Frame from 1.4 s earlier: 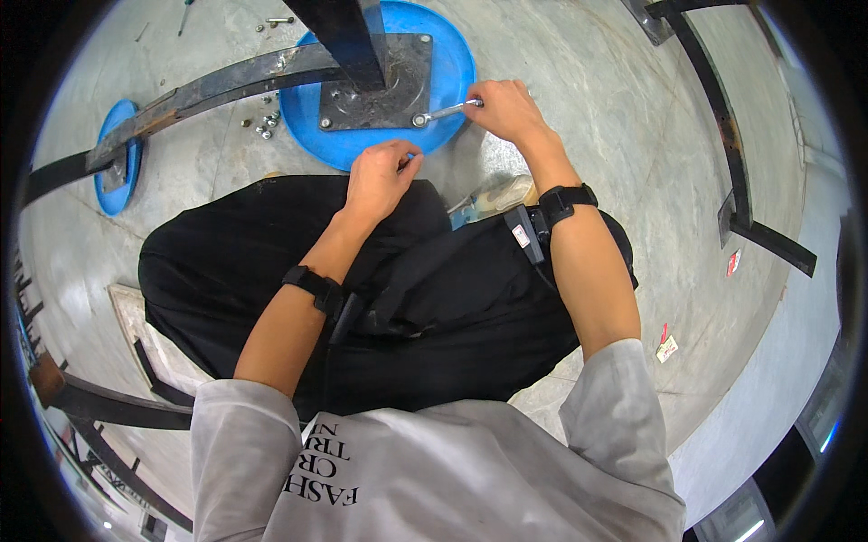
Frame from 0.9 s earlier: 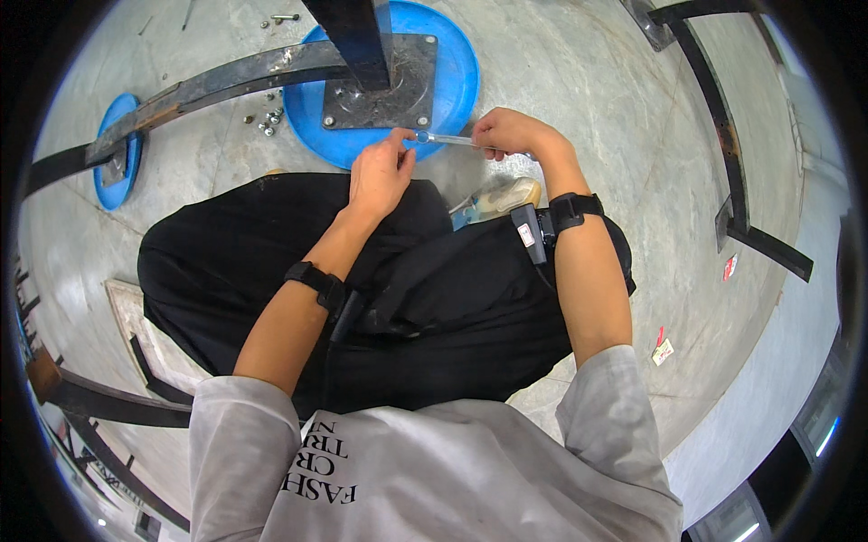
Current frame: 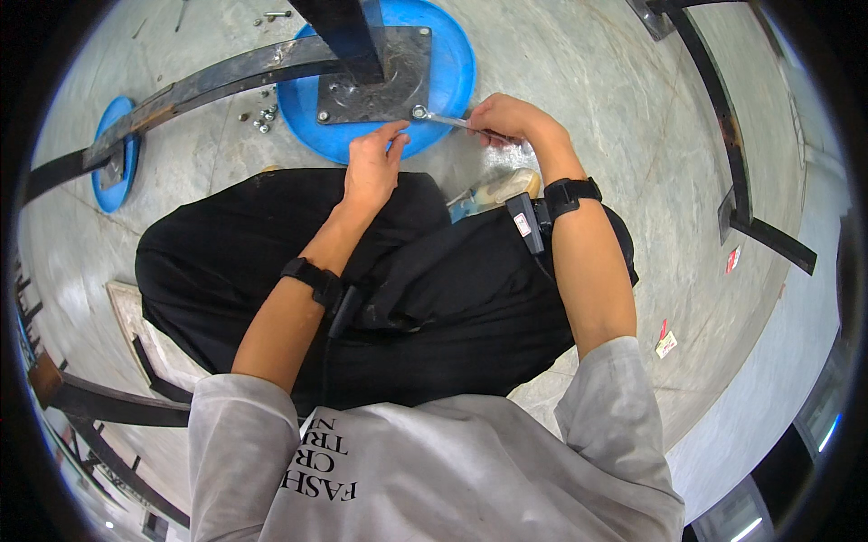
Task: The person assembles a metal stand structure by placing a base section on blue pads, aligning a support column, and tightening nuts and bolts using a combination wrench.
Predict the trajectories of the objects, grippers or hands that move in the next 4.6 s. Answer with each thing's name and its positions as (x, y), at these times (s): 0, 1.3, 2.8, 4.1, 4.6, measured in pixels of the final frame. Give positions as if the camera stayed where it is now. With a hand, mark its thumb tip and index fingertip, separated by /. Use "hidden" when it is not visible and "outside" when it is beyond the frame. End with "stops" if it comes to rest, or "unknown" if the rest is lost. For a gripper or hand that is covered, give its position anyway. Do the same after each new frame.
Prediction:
silver combination wrench: (449, 121) (448, 98) (461, 105) (445, 82) (512, 83)
left hand: (406, 137)/(408, 129) (421, 114)/(411, 109) (409, 128)/(405, 107) (353, 346)/(328, 337) (397, 265)/(416, 235)
right hand: (473, 126)/(477, 135) (462, 102)/(467, 112) (452, 111)/(466, 120) (447, 86)/(459, 95) (511, 83)/(539, 91)

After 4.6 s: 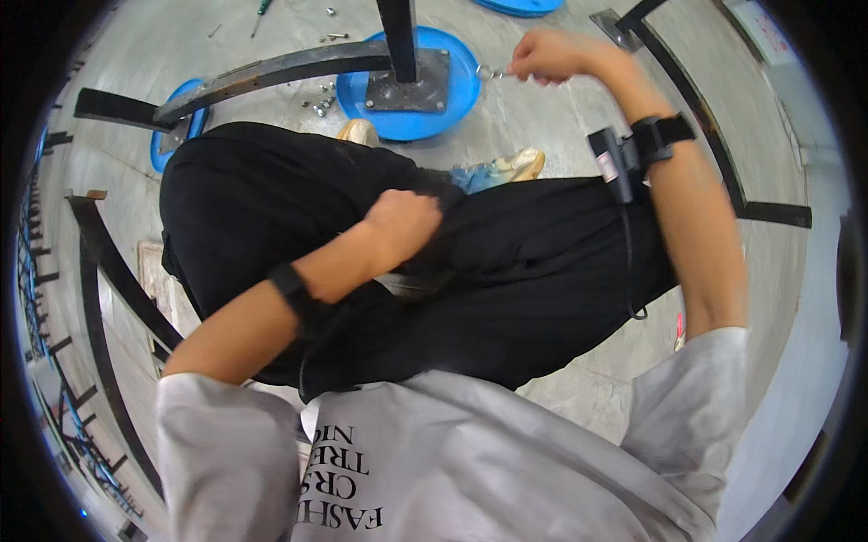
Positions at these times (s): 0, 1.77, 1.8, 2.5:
silver combination wrench: (507, 73) (456, 125) (457, 124) (457, 113)
left hand: (422, 222)/(439, 200) (430, 127)/(430, 119) stops
right hand: (506, 72)/(528, 79) (460, 127)/(466, 137) (458, 126)/(465, 135) (469, 113)/(482, 114)

